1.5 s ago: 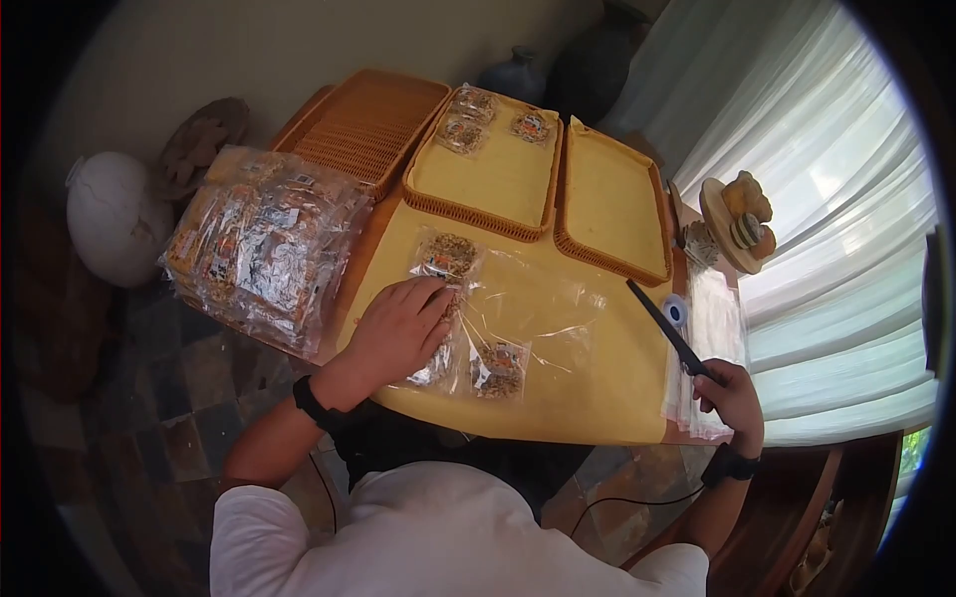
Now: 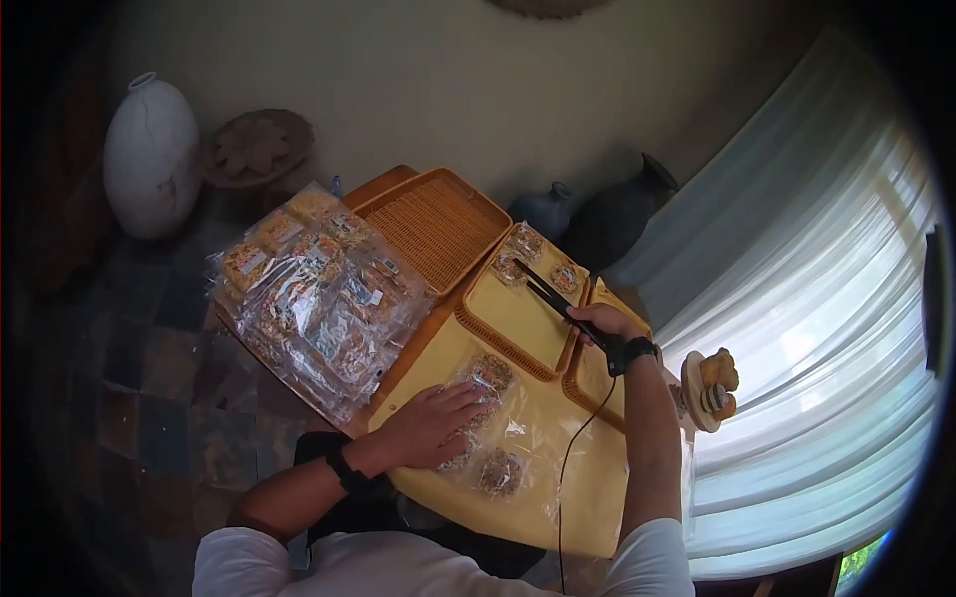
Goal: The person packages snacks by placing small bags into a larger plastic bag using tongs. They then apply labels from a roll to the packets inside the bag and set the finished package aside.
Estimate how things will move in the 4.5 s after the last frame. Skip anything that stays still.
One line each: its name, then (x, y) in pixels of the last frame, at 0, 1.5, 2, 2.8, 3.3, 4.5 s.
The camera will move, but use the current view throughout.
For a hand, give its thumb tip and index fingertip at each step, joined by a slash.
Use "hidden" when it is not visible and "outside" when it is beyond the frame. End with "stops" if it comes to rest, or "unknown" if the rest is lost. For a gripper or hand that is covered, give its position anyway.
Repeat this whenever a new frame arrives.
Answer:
black tongs: (562, 306) (601, 512) (571, 476) (599, 488) (596, 348) (645, 433)
small snack packet: (509, 267) (509, 267) (517, 425) stops
small snack packet: (563, 278) (563, 278) (563, 278) (563, 278) (563, 278) (640, 368)
right hand: (569, 308)/(570, 325) (606, 536)/(600, 544) (580, 499)/(581, 511) (616, 519)/(615, 523) (603, 340)/(594, 363) (651, 453)/(639, 468)

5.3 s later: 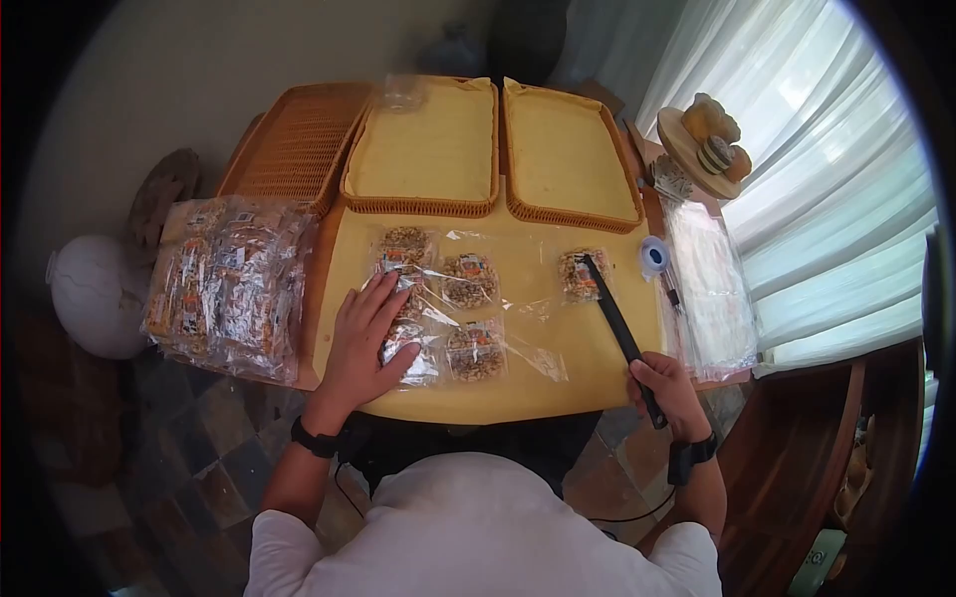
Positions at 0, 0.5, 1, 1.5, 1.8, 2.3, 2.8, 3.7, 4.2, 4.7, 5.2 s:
black tongs: (623, 336) (579, 342) (579, 322) (550, 282) (549, 298) (574, 315) (567, 319) (611, 326) (505, 135) (451, 108) (489, 115)
small snack packet: (469, 281) (469, 281) (469, 281) (467, 286) (469, 311) stops
small snack packet: (584, 273) (521, 285) (476, 263) stops
small snack packet: (400, 93) (400, 93) (400, 93) (400, 93) (400, 93) (400, 93) (400, 93) (400, 93) (400, 93) (400, 93) (421, 75)
left hand: (414, 348)/(404, 292) (415, 349)/(407, 294) (427, 352)/(433, 304) (439, 339)/(456, 298) (463, 326)/(475, 275) (425, 337)/(430, 275) unknown
right hand: (632, 364)/(631, 383) (597, 366)/(596, 384) (616, 355)/(624, 338) (582, 303)/(585, 292) (591, 322)/(594, 312) (612, 338)/(612, 318) (604, 343)/(606, 329) (650, 352)/(653, 348) (520, 140)/(523, 163) (455, 108)/(464, 122) (498, 122)/(501, 141)

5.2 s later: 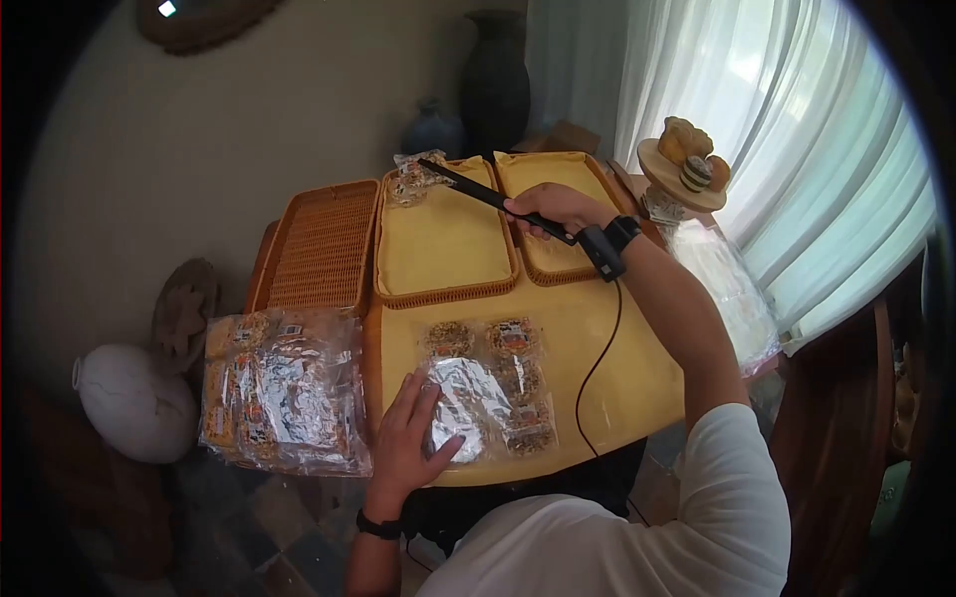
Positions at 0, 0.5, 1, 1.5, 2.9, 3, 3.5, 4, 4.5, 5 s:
black tongs: (496, 200) (676, 396) (665, 374) (645, 394) (594, 265) (542, 240) (441, 210) (509, 225) (692, 381) (626, 361)
small snack packet: (423, 170) (626, 360) (614, 344) (585, 406) (589, 419) stops
small snack packet: (406, 193) (406, 193) (406, 193) (406, 193) (406, 193) (406, 193) (406, 193) (451, 183) (646, 343) (574, 362)
right hand: (505, 205)/(512, 221) (700, 419)/(702, 432) (689, 398)/(695, 409) (688, 394)/(685, 388) (626, 284)/(627, 294) (564, 248)/(571, 263) (439, 209)/(449, 222) (530, 230)/(537, 248) (712, 398)/(714, 411) (665, 371)/(672, 376)

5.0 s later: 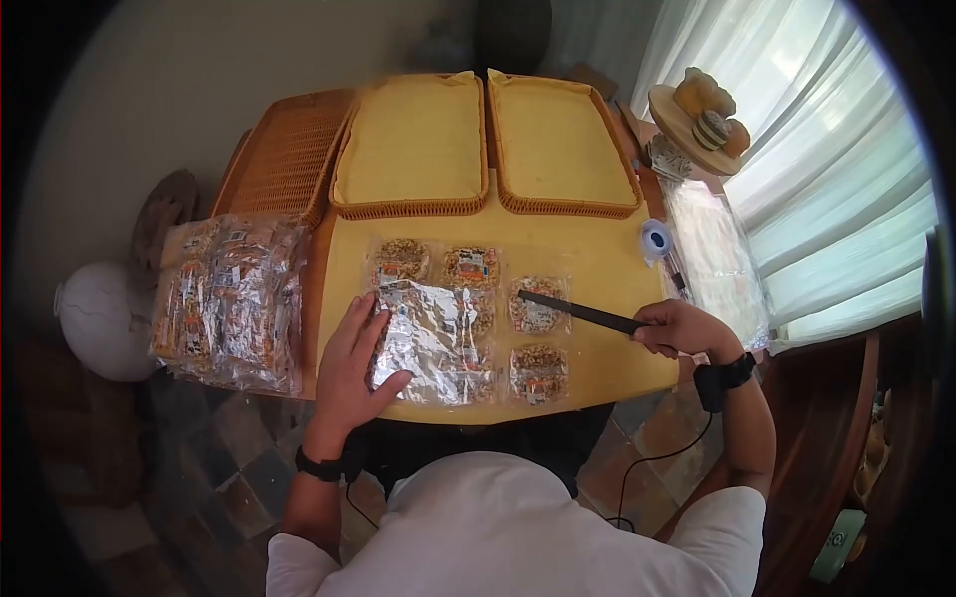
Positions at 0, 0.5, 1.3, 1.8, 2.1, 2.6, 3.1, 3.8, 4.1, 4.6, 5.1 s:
black tongs: (595, 315) (601, 330) (630, 345) (607, 350) (642, 333) (650, 347) (563, 304) (606, 294) (630, 312) (616, 301) (626, 293)
left hand: (409, 373)/(384, 312) (411, 373)/(389, 312) (411, 373)/(387, 313) (411, 372)/(388, 313) (415, 372)/(390, 315) (415, 370)/(390, 313) (481, 350)/(469, 276) (500, 353)/(488, 272) (502, 351)/(493, 273) (475, 361)/(479, 292) (381, 357)/(363, 315)
right hand: (637, 335)/(644, 344) (639, 355)/(645, 363) (665, 370)/(668, 373) (643, 375)/(646, 375) (672, 367)/(675, 368) (685, 376)/(687, 374) (595, 342)/(603, 314) (618, 327)/(630, 306) (559, 343)/(570, 300) (619, 316)/(638, 291) (634, 312)/(648, 300)

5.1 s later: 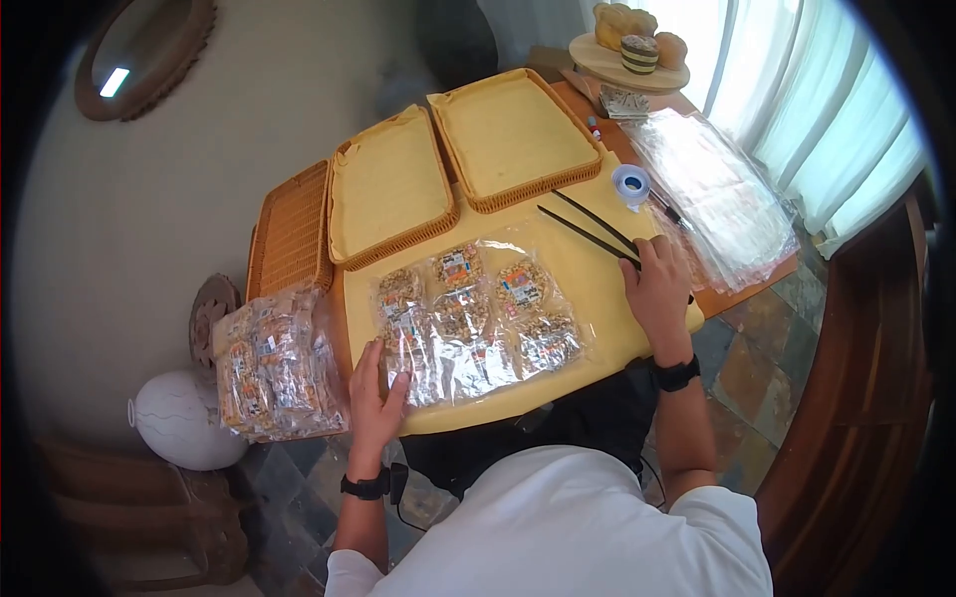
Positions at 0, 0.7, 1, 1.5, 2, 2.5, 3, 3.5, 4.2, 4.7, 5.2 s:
small snack packet: (462, 316) (462, 316) (462, 316) (462, 316) (462, 316) (462, 316) (469, 312) (487, 301) stops
small snack packet: (456, 269) (456, 269) (456, 269) (456, 269) (456, 269) (456, 269) (464, 267) (478, 259) stops
small snack packet: (548, 340) (548, 340) (548, 340) (548, 340) (548, 340) (548, 340) (555, 340) (570, 326) (579, 314) stops
small snack packet: (520, 285) (520, 285) (520, 285) (520, 285) (520, 285) (520, 285) (525, 287) (541, 274) stops
large clear plastic bag: (478, 319) (478, 319) (478, 319) (478, 319) (478, 319) (477, 326) (482, 324) (494, 316) stops
white label roll with blue core: (630, 184) (630, 184) (630, 184) (630, 184) (630, 184) (630, 184) (630, 184) (630, 184) (630, 184) (624, 172) (587, 241)
left hand: (402, 376)/(379, 345) (400, 375)/(380, 342) (397, 371)/(380, 341) (403, 374)/(380, 341) (383, 357)/(362, 330) (384, 327)/(387, 333) (385, 324)/(386, 337) (402, 320)/(400, 337) (403, 333)/(403, 342) (393, 338)/(396, 344) (436, 337)/(438, 330)
right hand: (626, 263)/(636, 245) (670, 371)/(676, 359) (643, 486)/(644, 481) (634, 482)/(639, 469) (623, 374)/(634, 369) (527, 280)/(561, 282) (544, 264)/(562, 266) (559, 254)/(577, 252) (691, 353)/(697, 353) (622, 189)/(629, 178) (619, 261)/(604, 261)

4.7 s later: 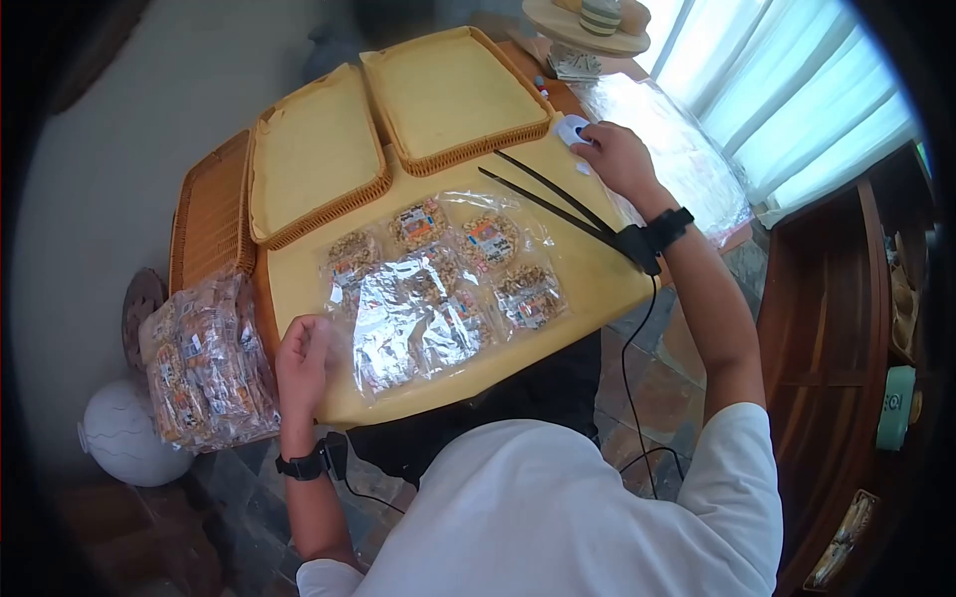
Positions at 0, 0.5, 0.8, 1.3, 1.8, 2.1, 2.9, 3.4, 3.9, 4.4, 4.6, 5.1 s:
white label roll with blue core: (577, 133) (547, 203) (472, 313) (472, 313) (460, 314) (458, 310) stops
left hand: (326, 323)/(330, 329) (376, 320)/(377, 311) (441, 336)/(454, 311) (463, 349)/(469, 313) (480, 340)/(468, 318) (476, 338)/(463, 318) (466, 332)/(462, 315) (472, 337)/(459, 330) (462, 335)/(452, 338) (460, 335)/(457, 328) stops
right hand: (574, 150)/(581, 139) (586, 226)/(567, 225) (499, 348)/(497, 321) (497, 328)/(490, 317) (501, 330)/(487, 316) (490, 330)/(489, 318) (486, 326)/(490, 314) (476, 332)/(479, 322) (479, 328)/(481, 322) (471, 340)/(480, 325) (473, 341)/(477, 326) (483, 333)/(483, 323)

